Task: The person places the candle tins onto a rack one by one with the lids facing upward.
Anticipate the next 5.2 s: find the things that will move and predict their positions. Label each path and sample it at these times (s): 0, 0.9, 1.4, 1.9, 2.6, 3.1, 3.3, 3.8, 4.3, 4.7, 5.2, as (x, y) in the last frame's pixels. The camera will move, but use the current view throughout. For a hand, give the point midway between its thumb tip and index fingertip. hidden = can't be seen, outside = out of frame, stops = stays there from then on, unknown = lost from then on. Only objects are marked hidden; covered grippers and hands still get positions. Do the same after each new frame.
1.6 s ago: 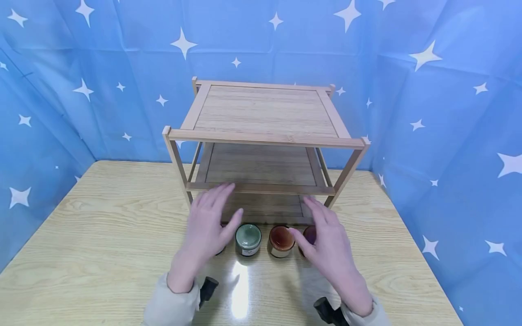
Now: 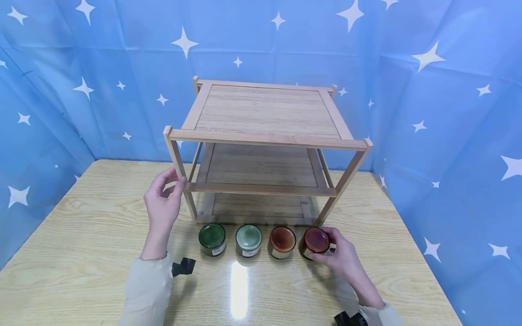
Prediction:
dark red candle jar with black lid: (315, 244) (324, 236) (325, 223) (318, 206) (302, 177) (287, 149) (275, 135) (253, 110) (235, 97) (227, 94) (223, 91)
right hand: (321, 245) (330, 236) (334, 224) (327, 205) (310, 175) (289, 144) (278, 128) (250, 102) (235, 97) (231, 92) (227, 86)

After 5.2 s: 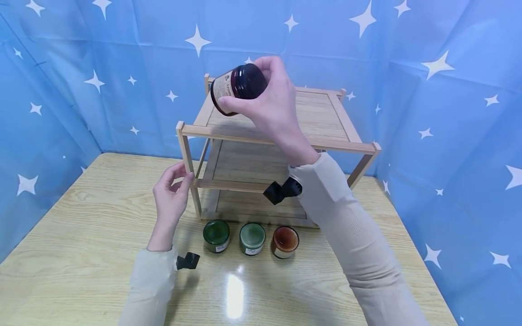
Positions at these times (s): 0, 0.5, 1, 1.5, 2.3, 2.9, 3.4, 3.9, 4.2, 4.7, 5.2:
dark red candle jar with black lid: (238, 90) (235, 98) (230, 103) stops
right hand: (242, 85) (236, 87) (231, 94) (228, 94) (254, 105) (286, 161) (297, 200) (297, 227) (295, 236) (291, 241) (290, 243)

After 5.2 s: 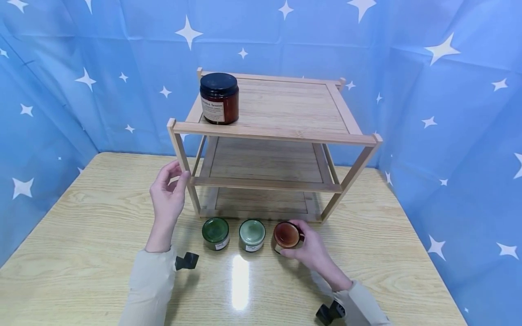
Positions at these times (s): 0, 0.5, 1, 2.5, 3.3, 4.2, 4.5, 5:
amber candle jar with black lid: (286, 237) (288, 237) (294, 230) (306, 177) (304, 136) (294, 97) (288, 89) (286, 88)
right hand: (291, 239) (293, 239) (298, 231) (309, 176) (305, 130) (294, 89) (293, 86) (288, 86)

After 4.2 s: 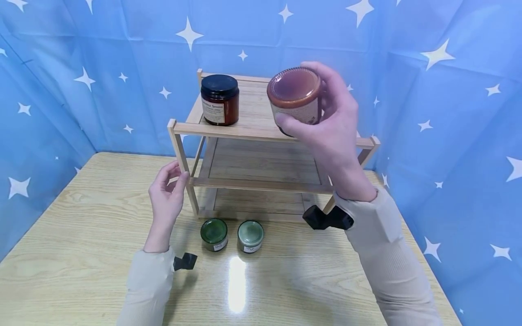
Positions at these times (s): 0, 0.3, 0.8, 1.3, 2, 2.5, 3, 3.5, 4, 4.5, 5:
amber candle jar with black lid: (294, 100) (289, 92) (287, 90) (282, 90) (268, 97) (260, 102) stops
right hand: (294, 91) (293, 88) (288, 89) (287, 85) (272, 89) (261, 94) (260, 94) (259, 94) (273, 93) (289, 118) (289, 159)

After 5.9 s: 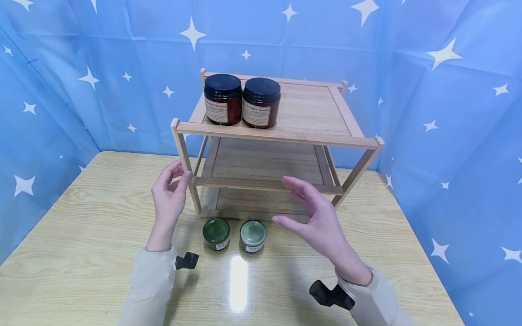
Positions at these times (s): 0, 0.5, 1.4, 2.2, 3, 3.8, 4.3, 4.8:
light green candle jar with black lid: (253, 236) (253, 236) (253, 236) (253, 236) (266, 225) (289, 204) (304, 180) (319, 140)
right hand: (286, 201) (275, 222) (262, 237) (260, 237) (271, 226) (297, 205) (311, 180) (325, 135)

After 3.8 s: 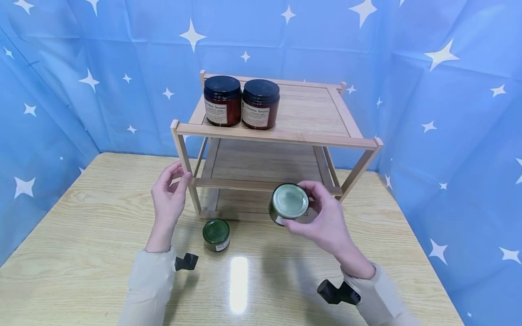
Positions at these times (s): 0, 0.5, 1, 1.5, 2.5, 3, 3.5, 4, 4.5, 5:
light green candle jar with black lid: (289, 205) (303, 180) (318, 141) (319, 110) (320, 100) (322, 99) (316, 99) (309, 100) (302, 104) (297, 106)
right hand: (296, 205) (311, 181) (324, 136) (323, 100) (318, 93) (321, 96) (320, 91) (313, 95) (304, 99) (300, 100)

